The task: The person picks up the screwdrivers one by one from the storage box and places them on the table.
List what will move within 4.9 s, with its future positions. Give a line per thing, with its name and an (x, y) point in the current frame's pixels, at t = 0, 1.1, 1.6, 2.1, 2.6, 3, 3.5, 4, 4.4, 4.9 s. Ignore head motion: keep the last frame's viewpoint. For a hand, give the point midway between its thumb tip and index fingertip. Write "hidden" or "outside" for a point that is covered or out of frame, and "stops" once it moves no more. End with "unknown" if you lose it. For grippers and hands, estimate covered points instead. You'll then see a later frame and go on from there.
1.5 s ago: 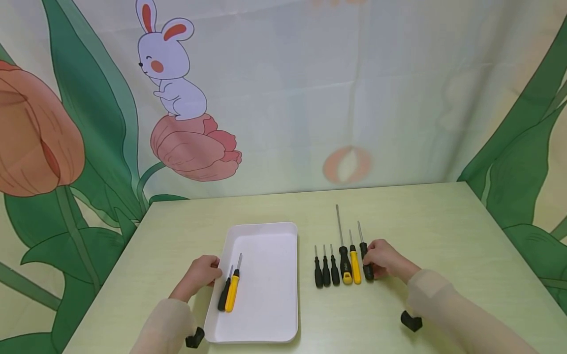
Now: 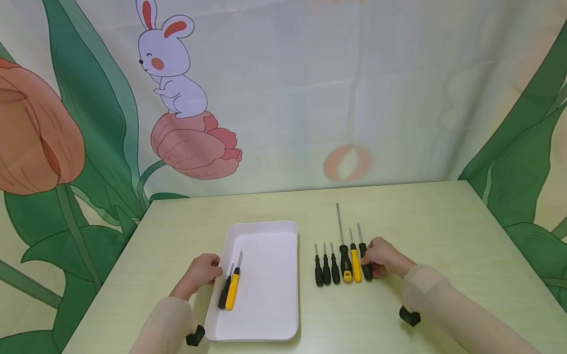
right hand: (349, 250) (353, 238) (349, 232) (338, 232) (328, 234) (318, 237) (308, 242) (298, 248) (288, 251) (279, 254)

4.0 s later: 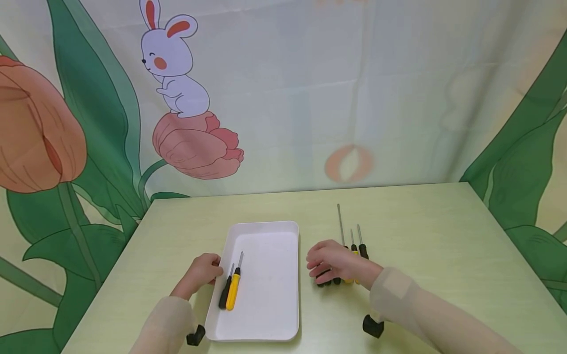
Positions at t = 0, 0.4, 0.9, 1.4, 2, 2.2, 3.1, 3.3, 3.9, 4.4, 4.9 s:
right hand: (299, 249) (289, 252) (280, 254) (272, 256) (264, 261) (260, 262) (245, 268) (242, 269) (238, 272) (234, 272) (233, 272)

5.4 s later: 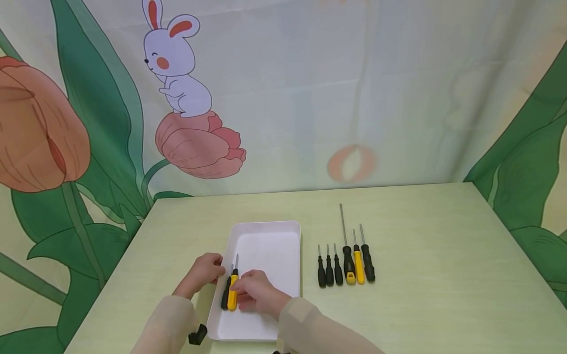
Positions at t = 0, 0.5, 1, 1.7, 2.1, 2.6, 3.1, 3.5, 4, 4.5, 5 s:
yellow screwdriver: (234, 281) (233, 282) (233, 283) (234, 282) (234, 283) (236, 285) (238, 288) (243, 286) (253, 282) (262, 278) (270, 274)
right hand: (235, 272) (233, 278) (231, 283) (230, 281) (232, 283) (235, 287) (237, 289) (241, 288) (250, 285) (258, 282) (266, 277)

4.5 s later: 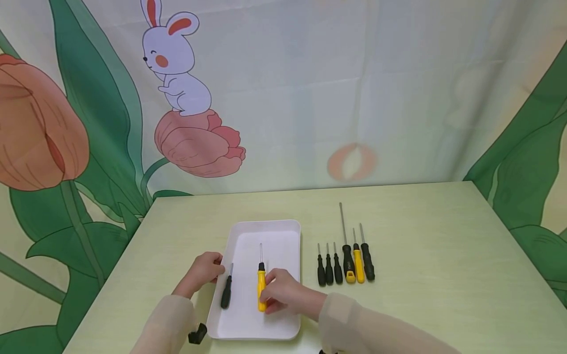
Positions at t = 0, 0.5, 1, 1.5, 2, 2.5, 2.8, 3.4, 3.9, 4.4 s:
yellow screwdriver: (261, 277) (270, 273) (281, 265) (295, 261) (308, 256) (321, 252) (331, 249) (346, 243) (355, 242) (367, 245)
right hand: (258, 281) (266, 276) (275, 269) (288, 264) (300, 258) (311, 254) (320, 251) (333, 246) (342, 244) (352, 247)

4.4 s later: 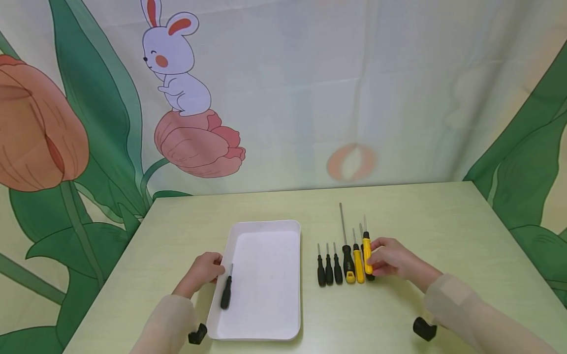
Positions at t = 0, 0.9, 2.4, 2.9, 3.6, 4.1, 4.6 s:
yellow screwdriver: (367, 245) (376, 252) (378, 256) stops
right hand: (352, 247) (362, 253) (364, 256) (363, 256) (364, 255) (368, 248) (353, 238)

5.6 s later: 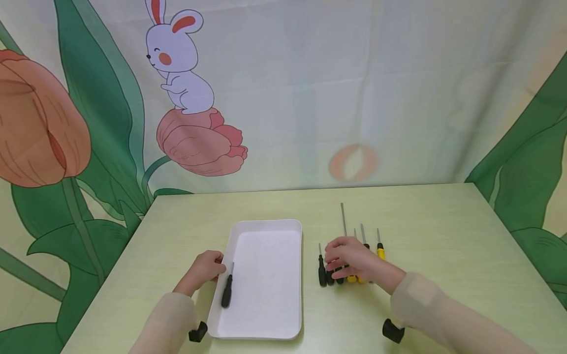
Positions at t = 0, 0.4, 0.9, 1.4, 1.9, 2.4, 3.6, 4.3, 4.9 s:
right hand: (315, 244) (300, 250) (283, 254) (271, 258) (260, 262) (251, 264) (237, 269) (232, 273) (231, 271)

